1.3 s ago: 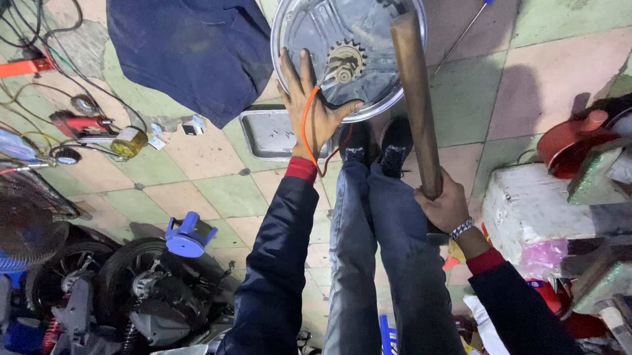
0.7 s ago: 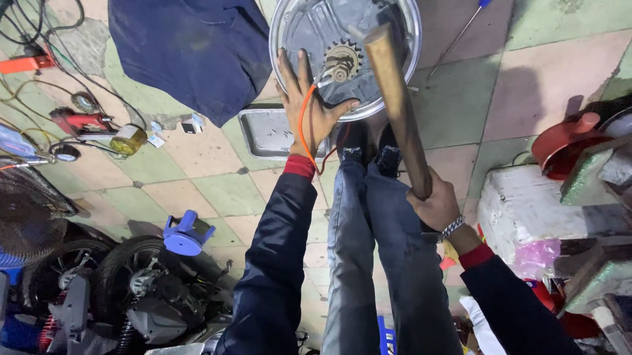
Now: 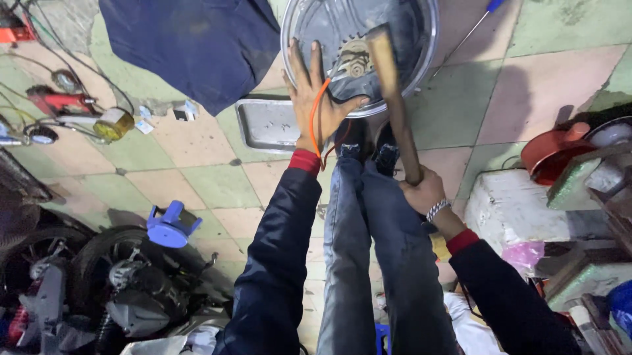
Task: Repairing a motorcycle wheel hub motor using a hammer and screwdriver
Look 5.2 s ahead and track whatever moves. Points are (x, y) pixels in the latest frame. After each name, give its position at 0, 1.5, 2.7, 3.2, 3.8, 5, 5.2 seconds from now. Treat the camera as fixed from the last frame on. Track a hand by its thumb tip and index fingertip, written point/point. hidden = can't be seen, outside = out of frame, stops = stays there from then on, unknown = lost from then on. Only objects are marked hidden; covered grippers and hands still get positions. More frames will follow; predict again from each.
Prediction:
wooden-handled steel hammer: (399, 123) (421, 121) (413, 112) (405, 118) (408, 111) (405, 188) (395, 192)
small dark metal bracket: hidden hidden hidden hidden hidden (304, 178) (311, 143)
left hand: (370, 100)/(314, 44) (369, 100)/(313, 45) (371, 101)/(313, 44) (372, 101)/(313, 46) (373, 101)/(313, 47) (313, 171)/(309, 171) (317, 151)/(312, 146)
right hand: (402, 183)/(406, 178) (408, 186)/(414, 186) (400, 175)/(407, 172) (404, 184)/(409, 185) (404, 177)/(410, 177) (389, 208)/(390, 210) (381, 208)/(380, 208)

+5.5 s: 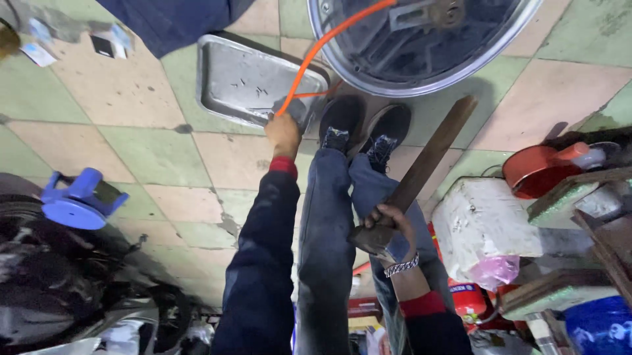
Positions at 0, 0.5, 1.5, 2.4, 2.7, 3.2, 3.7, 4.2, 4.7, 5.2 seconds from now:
wooden-handled steel hammer: (417, 179) (451, 169) (475, 145) (451, 144) (451, 143) (417, 160) (291, 237) (250, 61) (203, 53) outside
small dark metal bracket: (289, 110) outside outside outside outside (320, 70) (269, 221) hidden hidden hidden
left hand: (286, 119)/(288, 122) outside outside outside outside (346, 79)/(335, 68) (293, 229)/(281, 218) (227, 213)/(224, 204) (187, 217)/(191, 207) (173, 208)/(175, 198)
right hand: (381, 208)/(384, 213) (384, 193)/(388, 200) (397, 179)/(402, 186) (379, 180)/(382, 183) (379, 179)/(382, 185) (372, 201)/(375, 193) (321, 274)/(333, 246) (281, 109)/(296, 78) (257, 96)/(264, 85) outside

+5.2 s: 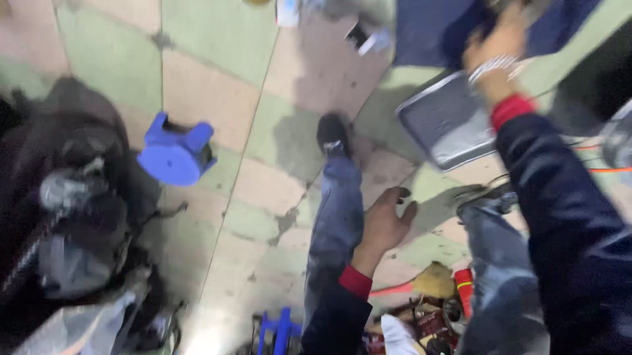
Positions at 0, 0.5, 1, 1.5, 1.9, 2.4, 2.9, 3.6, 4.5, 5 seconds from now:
wooden-handled steel hammer: (477, 16) outside stops
left hand: (414, 205)/(408, 195) (298, 191)/(299, 187) unknown
right hand: (482, 31)/(512, 4) (345, 195)/(360, 176) unknown

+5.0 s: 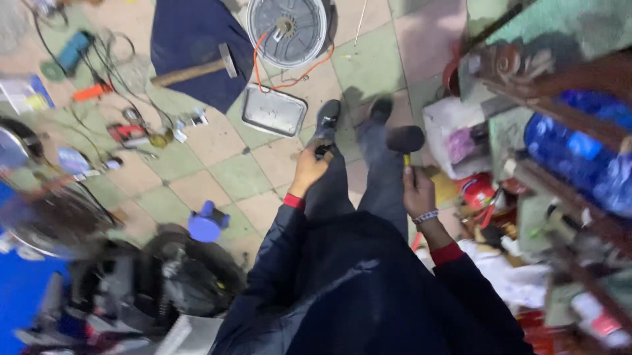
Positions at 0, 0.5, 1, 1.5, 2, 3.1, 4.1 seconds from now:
black rubber mallet with yellow handle: (406, 148) (336, 46) (309, 22) (297, 36) (299, 32) (296, 27) (295, 28)
small dark metal bracket: (323, 150) (291, 54) hidden hidden hidden hidden hidden
left hand: (332, 152)/(329, 142) (305, 50)/(279, 46) (297, 41)/(280, 37) stops
right hand: (409, 168)/(404, 174) (346, 59)/(348, 66) (319, 35)/(325, 38) (310, 45)/(315, 42) (312, 42)/(317, 41) (310, 38)/(318, 36) (309, 43)/(311, 34)

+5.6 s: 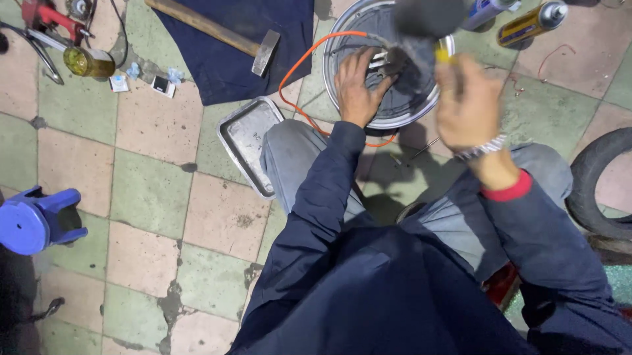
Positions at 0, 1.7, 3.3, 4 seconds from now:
black rubber mallet with yellow handle: (434, 28) (554, 48) hidden (521, 79)
right hand: (441, 63)/(438, 71) (482, 95)/(499, 75) (450, 87)/(451, 85) (464, 111)/(461, 115)

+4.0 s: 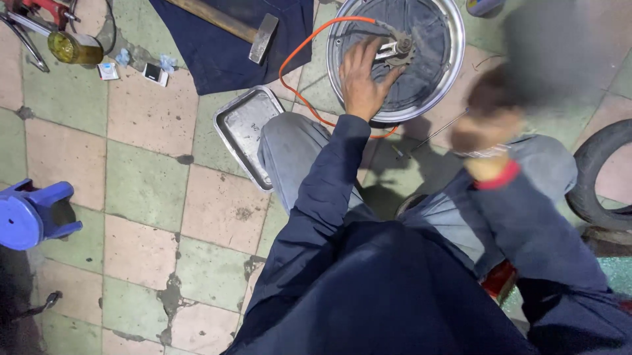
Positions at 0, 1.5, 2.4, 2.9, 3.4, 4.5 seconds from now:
black rubber mallet with yellow handle: (538, 64) (433, 50) (482, 61) (487, 57) (457, 55) (436, 74)
left hand: (402, 67)/(382, 41) (404, 67)/(386, 40) (407, 72)/(384, 43) (416, 82)/(378, 36) (414, 82)/(365, 33) (413, 86)/(366, 33)
right hand: (476, 99)/(473, 102) (438, 80)/(444, 91) (446, 86)/(465, 93) (448, 82)/(465, 91) (464, 84)/(458, 98) (441, 100)/(444, 111)

